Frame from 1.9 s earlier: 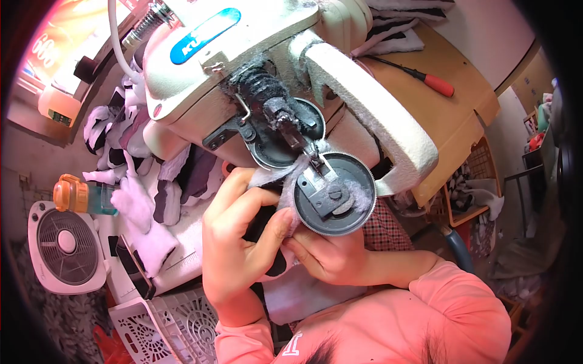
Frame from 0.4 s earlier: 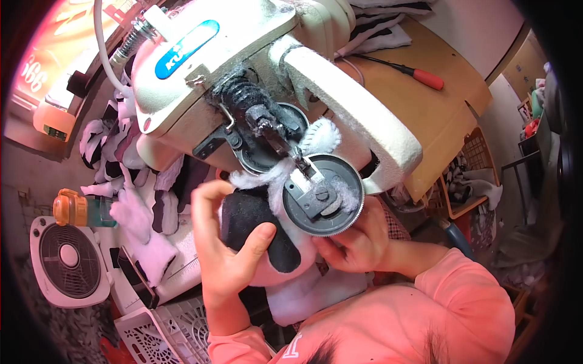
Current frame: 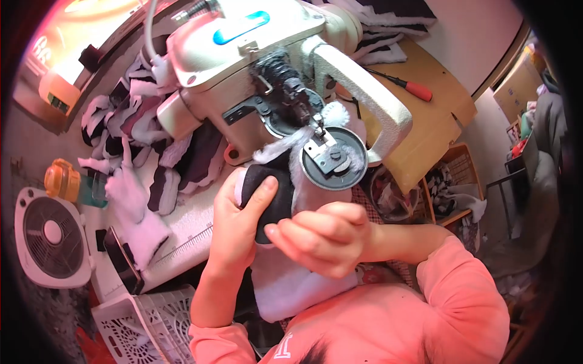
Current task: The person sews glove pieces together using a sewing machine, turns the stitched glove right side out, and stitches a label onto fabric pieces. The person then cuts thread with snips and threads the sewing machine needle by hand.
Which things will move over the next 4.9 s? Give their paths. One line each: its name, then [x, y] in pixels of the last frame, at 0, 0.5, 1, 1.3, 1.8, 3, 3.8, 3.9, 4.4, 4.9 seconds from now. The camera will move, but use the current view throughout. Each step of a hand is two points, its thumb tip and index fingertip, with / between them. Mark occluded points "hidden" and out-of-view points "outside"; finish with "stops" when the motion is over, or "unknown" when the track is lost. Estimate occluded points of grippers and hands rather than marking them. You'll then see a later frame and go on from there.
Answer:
white fleece glove with black inside: [291, 191] [251, 218] [266, 261] [263, 270] [258, 267] [263, 242] [261, 257] [261, 256] [261, 243] [262, 240]
left hand: [270, 175]/[270, 175] [213, 192]/[217, 205] [206, 209]/[218, 209] [203, 225]/[222, 227] [231, 234]/[222, 236] [247, 213]/[244, 202] [238, 213]/[233, 209] [244, 210]/[235, 202] [253, 198]/[243, 192] [255, 200]/[243, 194]
right hand: [289, 232]/[278, 228] [282, 224]/[264, 212] [252, 240]/[242, 230] [237, 229]/[245, 221] [241, 237]/[248, 229] [276, 188]/[262, 180] [267, 169]/[252, 171] [263, 168]/[252, 171] [277, 175]/[269, 169] [284, 180]/[272, 169]

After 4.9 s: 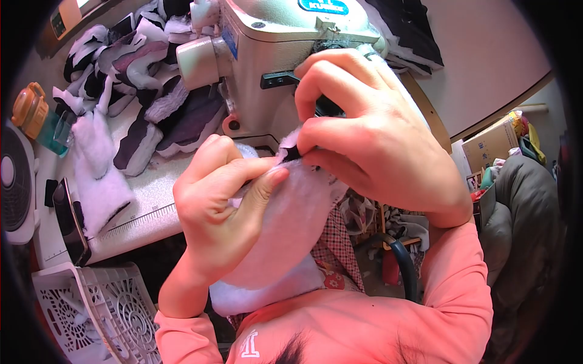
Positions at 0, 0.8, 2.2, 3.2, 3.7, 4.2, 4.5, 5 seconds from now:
white fleece glove with black inside: [282, 218] [290, 230] [332, 190] [358, 126] [355, 128] [351, 130] [361, 130] [327, 164]
left hand: [278, 174]/[270, 163] [279, 174]/[273, 162] [321, 139]/[328, 125] [325, 128]/[327, 115] [312, 144]/[295, 121] [317, 145]/[311, 137] [337, 145]/[330, 138] [320, 145]/[318, 129]
right hand: [322, 158]/[321, 144] [321, 149]/[325, 137] [373, 220]/[367, 211] [337, 185]/[342, 172] [345, 182]/[352, 169] [346, 186]/[351, 174] [371, 175]/[375, 162] [333, 167]/[339, 145]

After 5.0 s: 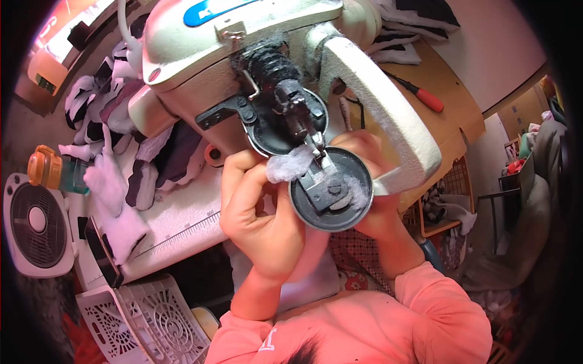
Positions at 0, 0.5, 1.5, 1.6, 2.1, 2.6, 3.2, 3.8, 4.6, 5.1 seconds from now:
white fleece glove with black inside: [305, 196] [306, 230] [279, 207] [281, 207] [277, 201] [259, 202] [258, 206] [304, 253] [306, 265] [305, 287]
left hand: [293, 174]/[284, 158] [298, 174]/[283, 167] [278, 174]/[275, 180] [280, 175]/[277, 183] [280, 170]/[278, 169] [269, 178]/[271, 171] [277, 180]/[277, 171] [305, 200]/[304, 191] [270, 254]/[270, 247] [273, 287]/[253, 262]
right hand: [317, 195]/[321, 167] [312, 199]/[316, 176] [288, 237]/[324, 176] [290, 238]/[325, 173] [292, 250]/[313, 180] [277, 266]/[286, 185] [302, 254]/[312, 173] [311, 194]/[304, 167] [313, 265]/[323, 203] [300, 295]/[319, 216]

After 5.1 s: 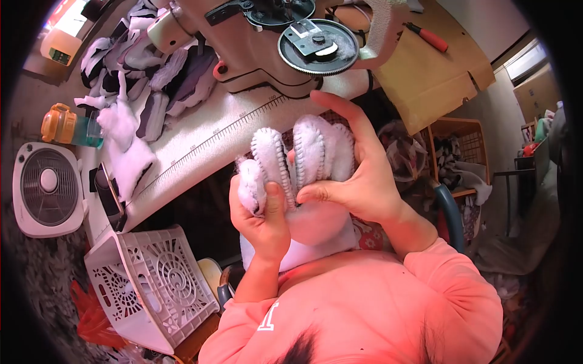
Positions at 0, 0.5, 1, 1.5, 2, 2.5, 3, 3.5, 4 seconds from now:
white fleece glove with black inside: [305, 187] [332, 236] [330, 237] [296, 219] [320, 180] [309, 189] [335, 213] [365, 238] [382, 251]
left hand: [270, 186]/[252, 162] [314, 237]/[290, 210] [297, 237]/[282, 209] [232, 206]/[236, 180] [275, 195]/[233, 175] [301, 231]/[297, 209] [323, 233]/[287, 251] [345, 280]/[335, 255] [347, 284]/[335, 233]
right hand: [299, 197]/[317, 97] [325, 241]/[356, 119] [356, 236]/[355, 224] [354, 268]/[369, 223] [351, 202]/[361, 185] [322, 207]/[341, 172] [371, 216]/[397, 209] [375, 222]/[396, 206] [446, 266]/[420, 209]

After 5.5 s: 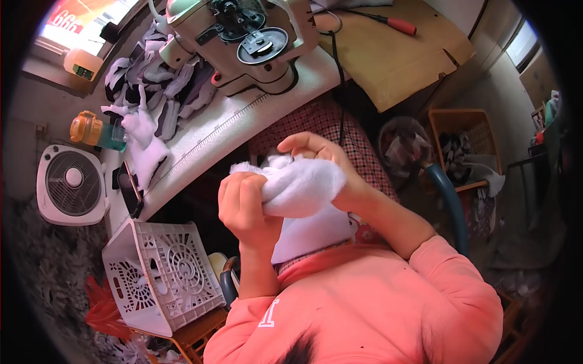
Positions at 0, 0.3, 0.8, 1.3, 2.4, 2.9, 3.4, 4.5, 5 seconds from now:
white fleece glove with black inside: [296, 185] [285, 200] [292, 197] [301, 185] [223, 177] [246, 187] [270, 184] [252, 215] [248, 228]
left hand: [276, 183]/[261, 184] [268, 189]/[256, 196] [290, 191]/[279, 182] [303, 205]/[294, 205] [293, 210]/[286, 212] [338, 220]/[336, 217] [340, 233]/[338, 226] [181, 196]/[196, 205] [152, 211]/[195, 173]
right hand: [295, 178]/[277, 145] [291, 233]/[257, 177] [282, 234]/[265, 146] [291, 167]/[288, 154] [202, 192]/[182, 148] [216, 186]/[185, 156] [280, 107]/[213, 140] [213, 178]/[181, 197] [217, 262]/[189, 242]

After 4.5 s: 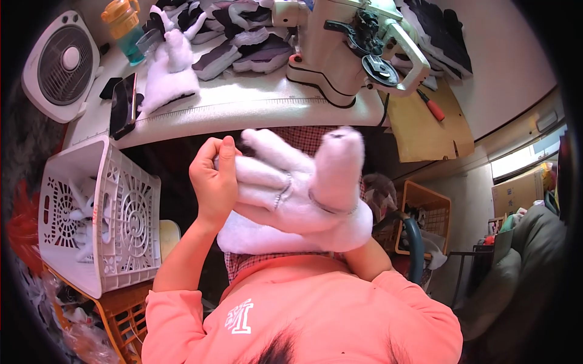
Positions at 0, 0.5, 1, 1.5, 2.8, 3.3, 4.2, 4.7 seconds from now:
white fleece glove with black inside: [305, 193] [288, 205] [281, 213] [282, 213] [302, 187] stops
stack of dark fleece-backed glove pieces: [261, 53] [261, 53] [261, 53] [261, 53] [261, 53] [261, 53] [261, 53] [215, 3]
left hand: [230, 139]/[233, 157] [192, 134]/[259, 126] [173, 148]/[273, 131] [176, 150]/[267, 127] [227, 141]/[233, 145] [246, 181]/[247, 175] [255, 75]/[254, 49] [203, 21]/[200, 12]
right hand: [321, 140]/[252, 138] [242, 229]/[229, 192] [243, 222]/[231, 195] [249, 204]/[248, 165] [349, 194]/[328, 188] [367, 199]/[374, 186] [372, 178]/[370, 171] [343, 155]/[338, 145]

